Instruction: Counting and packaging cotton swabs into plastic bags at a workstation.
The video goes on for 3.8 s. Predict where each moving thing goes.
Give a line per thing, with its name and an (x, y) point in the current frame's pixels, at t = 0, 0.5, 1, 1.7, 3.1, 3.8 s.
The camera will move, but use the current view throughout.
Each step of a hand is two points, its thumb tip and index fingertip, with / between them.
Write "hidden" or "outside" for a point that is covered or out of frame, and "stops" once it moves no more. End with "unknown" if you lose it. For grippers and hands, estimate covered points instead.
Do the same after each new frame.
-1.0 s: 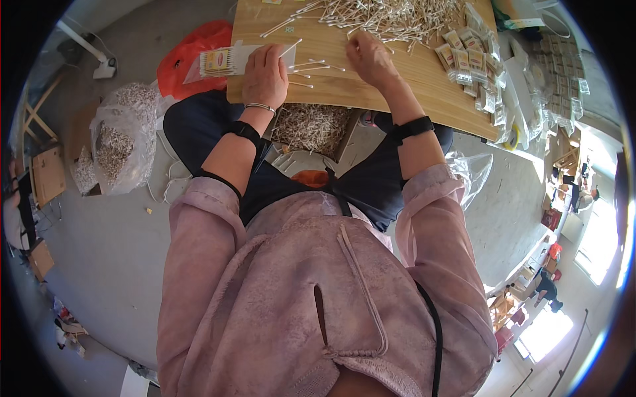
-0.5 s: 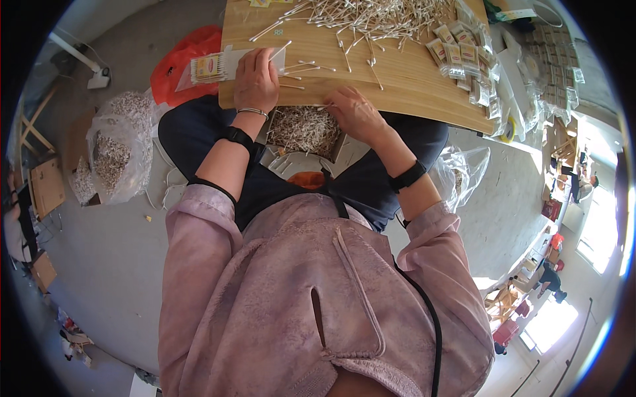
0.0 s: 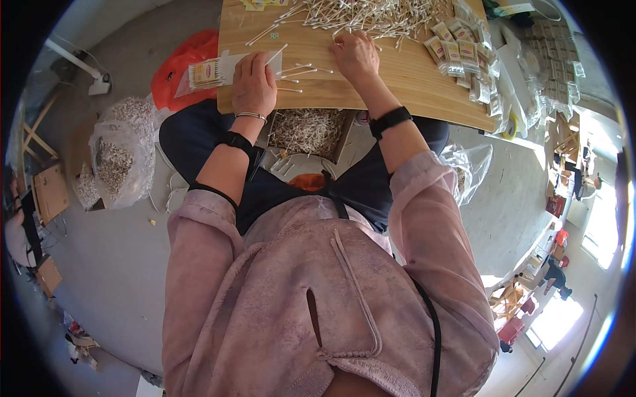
small bunch of cotton swabs: (296, 73) (294, 73) (297, 71) (294, 69) (288, 78) (270, 75)
left hand: (268, 68)/(267, 54) (268, 67)/(266, 53) (270, 65)/(267, 51) (277, 65)/(277, 55) (279, 67)/(277, 61) (239, 59)/(244, 48)
right hand: (330, 47)/(337, 44) (312, 72)/(308, 64) (337, 85)/(332, 73) (313, 72)/(314, 58) (308, 68)/(313, 49) (274, 86)/(281, 51)

